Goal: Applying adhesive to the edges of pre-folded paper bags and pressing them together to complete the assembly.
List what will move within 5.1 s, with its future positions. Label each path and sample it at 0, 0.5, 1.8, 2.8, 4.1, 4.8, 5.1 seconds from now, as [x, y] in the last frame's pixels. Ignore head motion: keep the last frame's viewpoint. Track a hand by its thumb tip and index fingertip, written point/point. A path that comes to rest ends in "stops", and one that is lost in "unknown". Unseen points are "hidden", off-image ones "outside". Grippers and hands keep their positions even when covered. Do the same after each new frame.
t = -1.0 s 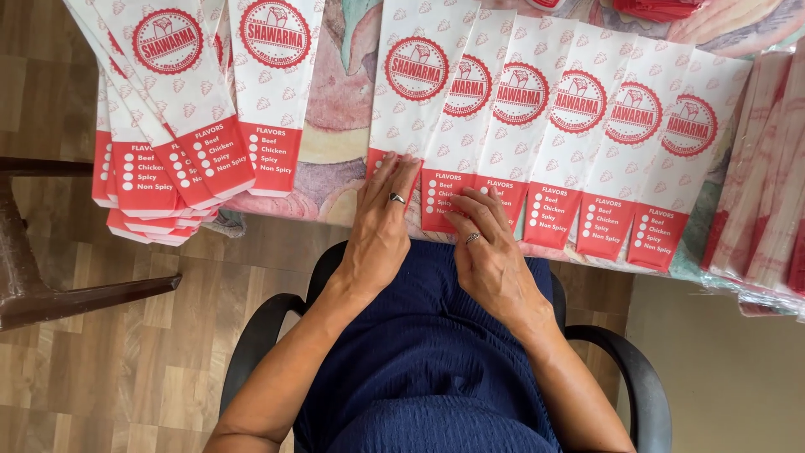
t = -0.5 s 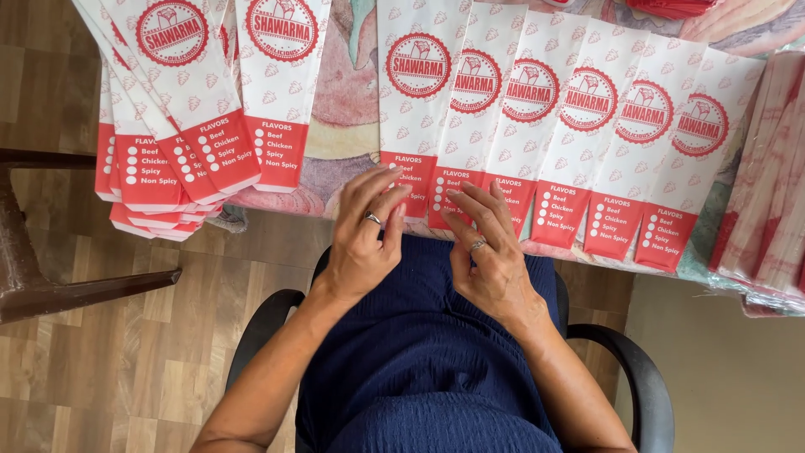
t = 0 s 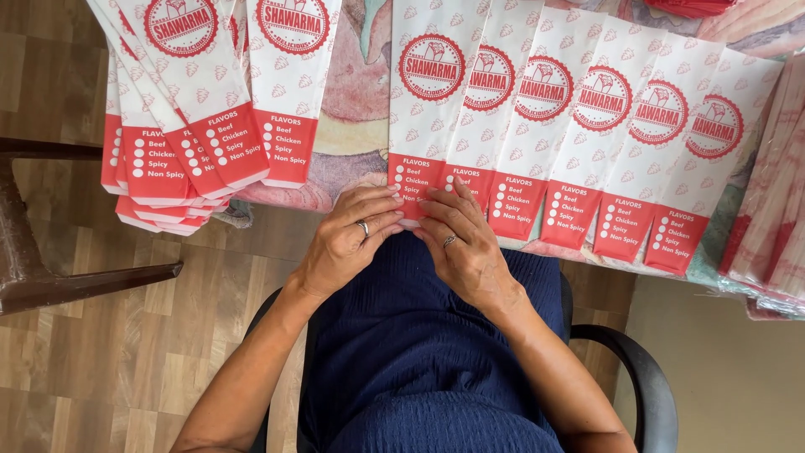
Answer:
red and white shawarma paper bag: [291, 58] [291, 58] [380, 82] [373, 87] stops
left hand: [400, 220]/[401, 217] [403, 206]/[400, 207] [366, 198]/[382, 161] [356, 184]/[364, 157] [348, 197]/[344, 193] [342, 195]/[346, 184] [325, 190]/[342, 182]
right hand: [414, 226]/[420, 220] [418, 214]/[423, 216] [428, 220]/[419, 205] [433, 222]/[411, 204] [358, 205]/[367, 202] [375, 207]/[369, 197] [377, 207]/[365, 195]

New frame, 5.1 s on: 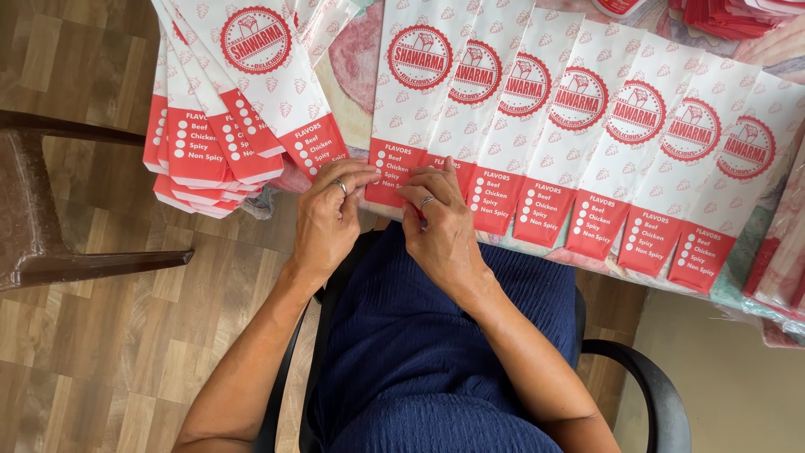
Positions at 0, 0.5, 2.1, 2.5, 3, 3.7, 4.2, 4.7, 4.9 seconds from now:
red and white shawarma paper bag: [270, 68] [295, 64] [358, 50] [355, 73] [347, 76] [353, 75] [359, 74] [359, 76] [362, 79]
left hand: [360, 184]/[378, 177] [331, 166]/[339, 131] [322, 54]/outside [346, 147]/[360, 111] [314, 180]/[323, 174] [319, 185]/[319, 183] [323, 182]/[322, 175] [313, 182]/[335, 166] [318, 186]/[334, 165]
right hand: [407, 204]/[398, 191] [408, 208]/[395, 189] [408, 205]/[397, 187] [408, 209]/[398, 190] [375, 207]/[370, 197] [339, 192]/[347, 194] [349, 194]/[354, 188] [361, 190]/[351, 184] [421, 155]/[422, 137]

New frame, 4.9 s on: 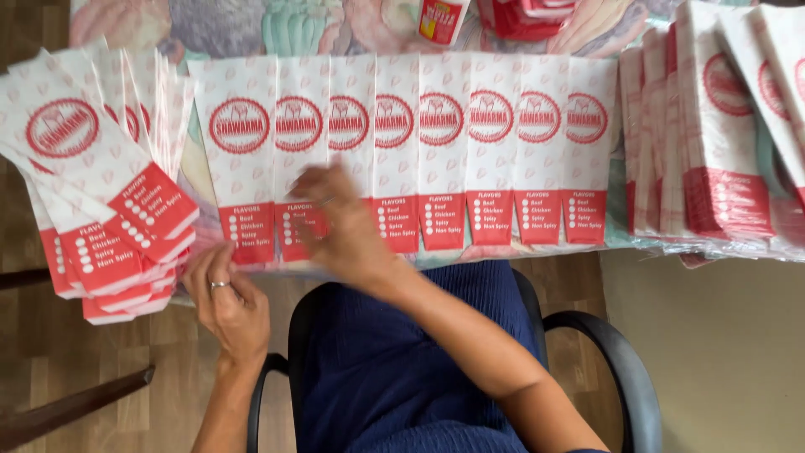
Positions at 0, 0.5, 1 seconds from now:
white glue bottle with red cap: [443, 15] [446, 3] [712, 169]
left hand: [221, 263]/[229, 239] [245, 258]/[232, 245] [536, 200]/[542, 182]
right hand: [306, 207]/[297, 192] [437, 31]/outside [710, 197]/[736, 149]

